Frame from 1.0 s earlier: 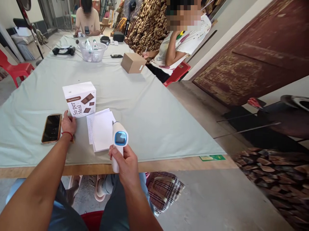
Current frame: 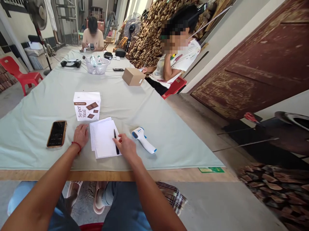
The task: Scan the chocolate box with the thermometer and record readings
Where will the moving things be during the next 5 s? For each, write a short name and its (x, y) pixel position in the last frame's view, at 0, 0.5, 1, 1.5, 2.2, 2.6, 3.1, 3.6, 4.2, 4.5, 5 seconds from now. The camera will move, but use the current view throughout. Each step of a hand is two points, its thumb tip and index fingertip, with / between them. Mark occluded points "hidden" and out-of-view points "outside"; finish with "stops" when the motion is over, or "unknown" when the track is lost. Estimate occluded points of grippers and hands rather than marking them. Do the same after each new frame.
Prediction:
black pen: (116, 142) (119, 134) (112, 149) (113, 148) (111, 149) (111, 149) (111, 148) (111, 149) (112, 149) (120, 149) (109, 139)
left hand: (86, 131)/(89, 127) (92, 136)/(93, 129) (100, 156)/(102, 137) stops
right hand: (116, 139)/(118, 137) (119, 138)/(119, 130) (109, 145)/(107, 142) (102, 150)/(103, 149) (101, 151)/(101, 152) (101, 152)/(101, 153) (102, 151)/(102, 152) (102, 152)/(102, 152) (102, 152)/(102, 152) (110, 143)/(108, 142) (129, 139)/(129, 129)

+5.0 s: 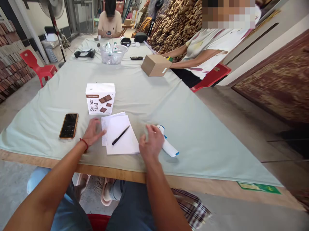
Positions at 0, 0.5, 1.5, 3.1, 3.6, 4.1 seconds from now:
white Super Meal chocolate box: (100, 99) (100, 98) (99, 110) (100, 111) (93, 105) (93, 103)
white and blue infrared thermometer: (167, 144) (158, 137) (103, 132) (105, 132) (120, 131) (139, 137)
left hand: (104, 131)/(100, 122) (100, 107)/(93, 97) (90, 114)/(92, 112) (96, 116)/(93, 114) (93, 116)/(86, 112) (92, 116)/(83, 108)
right hand: (144, 136)/(146, 125) (156, 143)/(160, 138) (97, 134)/(99, 137) (100, 133)/(100, 136) (113, 133)/(114, 139) (129, 143)/(130, 150)

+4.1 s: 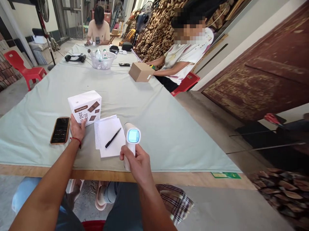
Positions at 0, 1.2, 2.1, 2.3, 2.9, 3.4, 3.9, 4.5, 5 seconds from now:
white and blue infrared thermometer: (131, 139) (148, 135) stops
black pen: (113, 138) (114, 139) (128, 129) (129, 138) (131, 142) (130, 142) (130, 143) (130, 142) (127, 142)
left hand: (85, 120)/(76, 113) (95, 130)/(95, 126) (96, 132)/(96, 125) (96, 132)/(97, 125) (96, 132)/(96, 125) (96, 132)/(96, 125) (96, 132)/(96, 125) (96, 132)/(96, 125) (94, 130)/(98, 125)
right hand: (123, 145)/(123, 153) (122, 136)/(116, 132) (123, 132)/(123, 133) (122, 133)/(124, 134) (119, 133)/(121, 135) (119, 133)/(119, 134) (118, 134)/(118, 135) (118, 134)/(118, 135) (115, 136)/(114, 135)

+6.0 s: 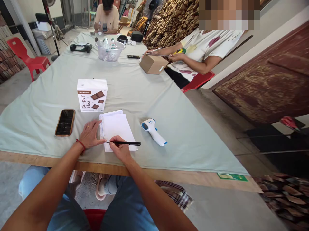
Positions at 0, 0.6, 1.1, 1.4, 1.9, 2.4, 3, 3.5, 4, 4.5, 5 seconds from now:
left hand: (105, 139)/(101, 121) (103, 140)/(104, 127) (104, 141)/(105, 132) stops

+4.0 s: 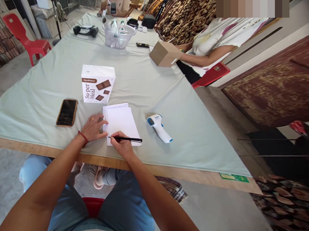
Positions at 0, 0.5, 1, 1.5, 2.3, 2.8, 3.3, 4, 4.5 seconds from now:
white Super Meal chocolate box: (98, 84) (98, 84) (98, 84) (98, 84) (98, 84) (94, 77) (90, 69) (103, 105) (100, 105)
white and blue infrared thermometer: (159, 128) (159, 128) (159, 128) (159, 128) (159, 128) (154, 118) (146, 118) (115, 118) (109, 115)
black pen: (126, 139) (125, 139) (125, 138) (127, 138) (125, 133) (126, 129) stops
right hand: (111, 138)/(111, 138) (111, 139)/(112, 139) (112, 138)/(112, 139) (113, 138)/(114, 138) (126, 128)/(119, 121) (150, 127)/(155, 119) (148, 127)/(148, 119) (106, 123)/(106, 125) (101, 118)/(101, 124)

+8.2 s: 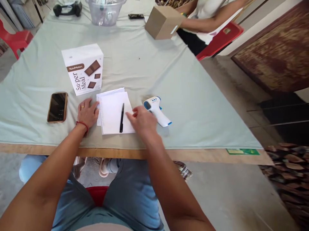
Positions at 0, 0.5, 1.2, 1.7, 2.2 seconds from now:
black pen: (122, 118) (125, 110) (124, 122) (128, 128) (123, 127)
left hand: (97, 111)/(99, 105) (100, 114)/(102, 109) (103, 123)/(102, 114) (103, 131)/(103, 114) (104, 132)/(103, 114)
right hand: (130, 114)/(133, 111) (122, 112)/(122, 107) (109, 124)/(110, 125) (111, 126)/(113, 128) (108, 129)/(110, 130)

